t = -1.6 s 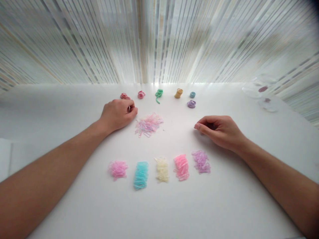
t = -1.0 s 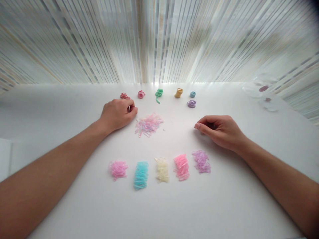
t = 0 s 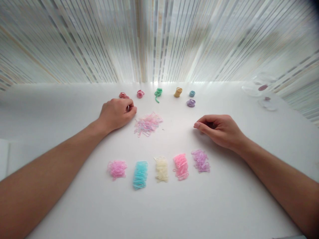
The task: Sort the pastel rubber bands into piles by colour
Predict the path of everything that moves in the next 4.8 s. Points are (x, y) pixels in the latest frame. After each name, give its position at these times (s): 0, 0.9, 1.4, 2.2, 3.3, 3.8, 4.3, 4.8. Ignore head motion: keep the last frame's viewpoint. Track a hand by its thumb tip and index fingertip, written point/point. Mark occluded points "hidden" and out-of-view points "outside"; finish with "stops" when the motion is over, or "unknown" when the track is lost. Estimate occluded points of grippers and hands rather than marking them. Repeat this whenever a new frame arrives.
light blue rubber band: hidden hidden hidden hidden (158, 132) (158, 138) (158, 138) (159, 140)
right hand: (192, 125)/(196, 131) (192, 122)/(196, 129) (165, 117)/(167, 120) (158, 127)/(158, 129) (162, 129)/(163, 133) (164, 132)/(163, 137) (161, 139)/(162, 141) (163, 141)/(163, 141)

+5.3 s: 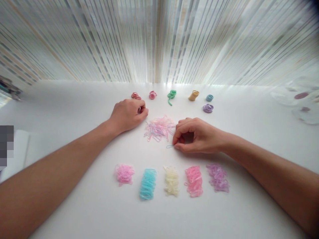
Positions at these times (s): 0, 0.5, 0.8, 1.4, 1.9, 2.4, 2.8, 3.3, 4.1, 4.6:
light blue rubber band: (170, 147) (169, 148) (154, 169) (151, 172) hidden hidden hidden hidden hidden hidden
lilac rubber band: hidden hidden hidden hidden hidden (170, 133) (170, 133) (176, 137) (175, 141) (194, 151)
right hand: (178, 147)/(175, 148) (175, 149)/(174, 152) (164, 168)/(158, 174) (162, 173)/(156, 178) (175, 138)/(175, 144) (176, 136)/(175, 138) (177, 136)/(174, 138) (185, 139)/(183, 142) (182, 143)/(182, 146) (203, 154)/(201, 157)

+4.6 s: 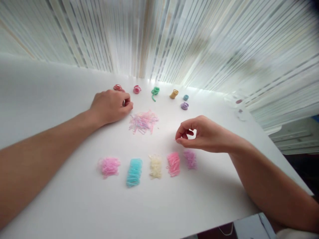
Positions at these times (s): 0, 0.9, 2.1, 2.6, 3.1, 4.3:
lilac rubber band: (174, 141) (199, 158) hidden hidden hidden hidden
left hand: (132, 104)/(124, 108) (126, 103)/(118, 105) (129, 104)/(123, 108) stops
right hand: (181, 143)/(179, 145) (206, 159)/(204, 162) (190, 136)/(192, 139) (159, 115)/(158, 116) (160, 121)/(158, 120) (160, 120)/(161, 121)

